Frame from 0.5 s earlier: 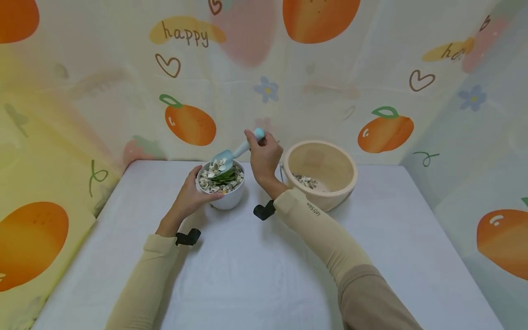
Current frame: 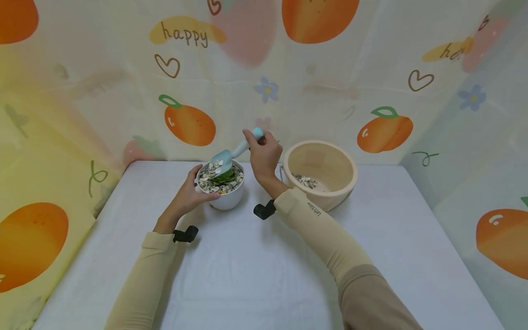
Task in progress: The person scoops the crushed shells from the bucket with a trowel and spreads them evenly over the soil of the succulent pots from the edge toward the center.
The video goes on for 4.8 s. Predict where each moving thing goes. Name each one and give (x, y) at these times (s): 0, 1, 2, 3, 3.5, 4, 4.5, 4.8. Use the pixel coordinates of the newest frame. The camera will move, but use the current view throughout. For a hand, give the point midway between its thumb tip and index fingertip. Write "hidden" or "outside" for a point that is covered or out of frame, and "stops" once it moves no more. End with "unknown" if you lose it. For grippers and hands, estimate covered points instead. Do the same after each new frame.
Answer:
light blue trowel: (235, 153) (237, 153) (242, 146) (287, 136) (314, 137) (330, 143) (329, 151) (327, 156)
right hand: (243, 134) (246, 134) (251, 126) (304, 111) (334, 109) (348, 117) (343, 126) (336, 132)

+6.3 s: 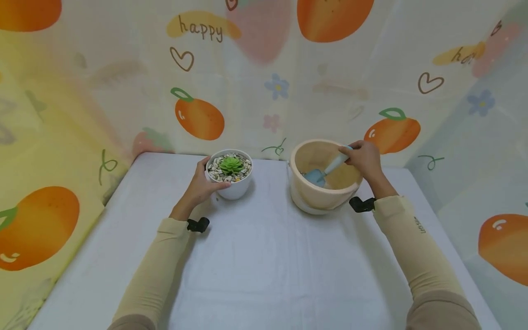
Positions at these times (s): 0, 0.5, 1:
right hand: (337, 150) (349, 147) (355, 153)

